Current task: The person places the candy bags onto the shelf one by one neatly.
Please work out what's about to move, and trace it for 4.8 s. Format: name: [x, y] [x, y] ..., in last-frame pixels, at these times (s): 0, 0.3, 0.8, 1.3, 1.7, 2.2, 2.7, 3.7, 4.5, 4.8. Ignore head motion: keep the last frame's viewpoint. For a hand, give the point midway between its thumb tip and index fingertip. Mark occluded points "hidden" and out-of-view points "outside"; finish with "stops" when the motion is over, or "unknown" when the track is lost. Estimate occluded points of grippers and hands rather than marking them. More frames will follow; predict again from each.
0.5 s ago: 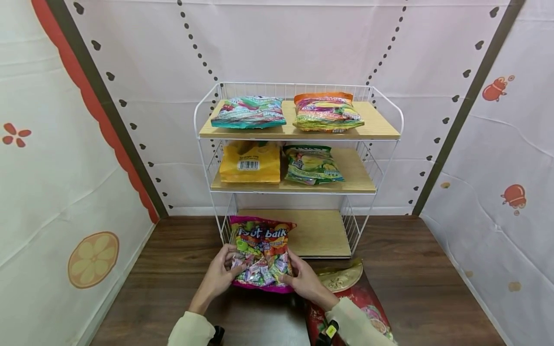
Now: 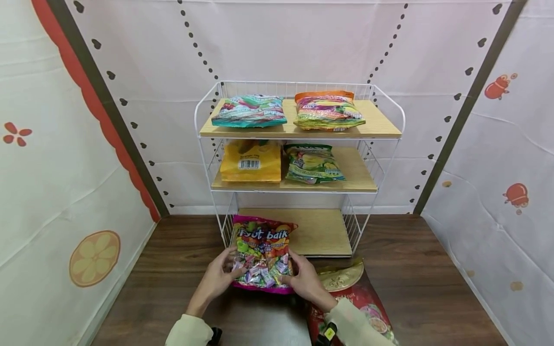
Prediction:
magenta fruit candy bag: [262, 254] [261, 255] [260, 255] [261, 255] [262, 252] [262, 247] [263, 243] [263, 236] stops
left hand: [233, 257] [229, 263] [225, 271] [226, 271] [226, 265] [226, 260] [227, 254] [229, 248] stops
right hand: [272, 259] [271, 261] [270, 270] [272, 266] [274, 261] [273, 258] [273, 253] [275, 245] stops

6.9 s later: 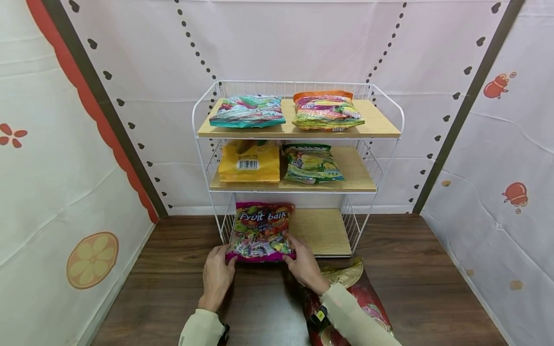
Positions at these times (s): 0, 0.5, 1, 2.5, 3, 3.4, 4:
left hand: [224, 249] [223, 251] [223, 251] [231, 257] [240, 263] [255, 273] [283, 295]
right hand: [273, 243] [274, 243] [275, 245] [303, 252] [316, 256] [328, 261] [349, 270]

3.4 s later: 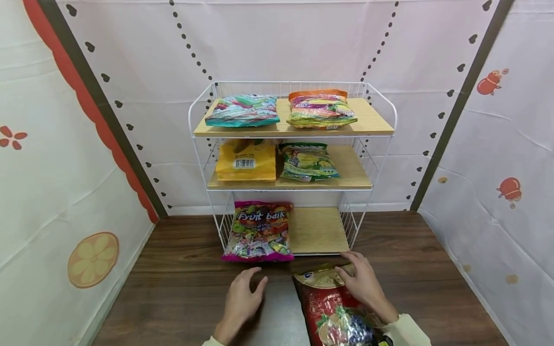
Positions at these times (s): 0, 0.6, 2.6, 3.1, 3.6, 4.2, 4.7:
red and gold candy bag: [338, 308] [338, 308] [350, 313] [346, 311] [347, 305] [346, 300] [340, 293]
left hand: [254, 271] [282, 292] [300, 310] [300, 312] [301, 314] [304, 309] [302, 305]
right hand: [326, 258] [346, 267] [349, 300] unknown

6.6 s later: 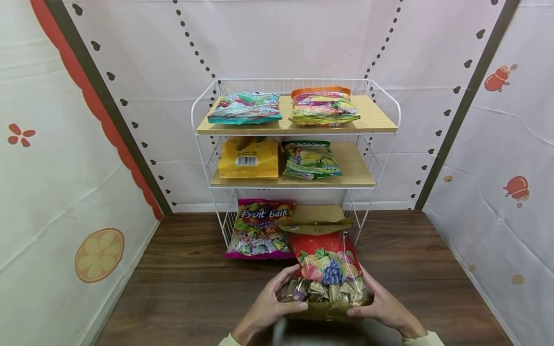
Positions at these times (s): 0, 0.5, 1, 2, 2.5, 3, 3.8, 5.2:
red and gold candy bag: [326, 268] [323, 256] [320, 248] [319, 238] [321, 239] [322, 240] [323, 240] [321, 228]
left hand: [293, 280] [291, 273] [290, 263] [290, 248] [291, 248] [291, 256] [291, 259] [290, 244]
right hand: [338, 278] [335, 267] [331, 257] [326, 245] [328, 245] [331, 248] [338, 263] [336, 246]

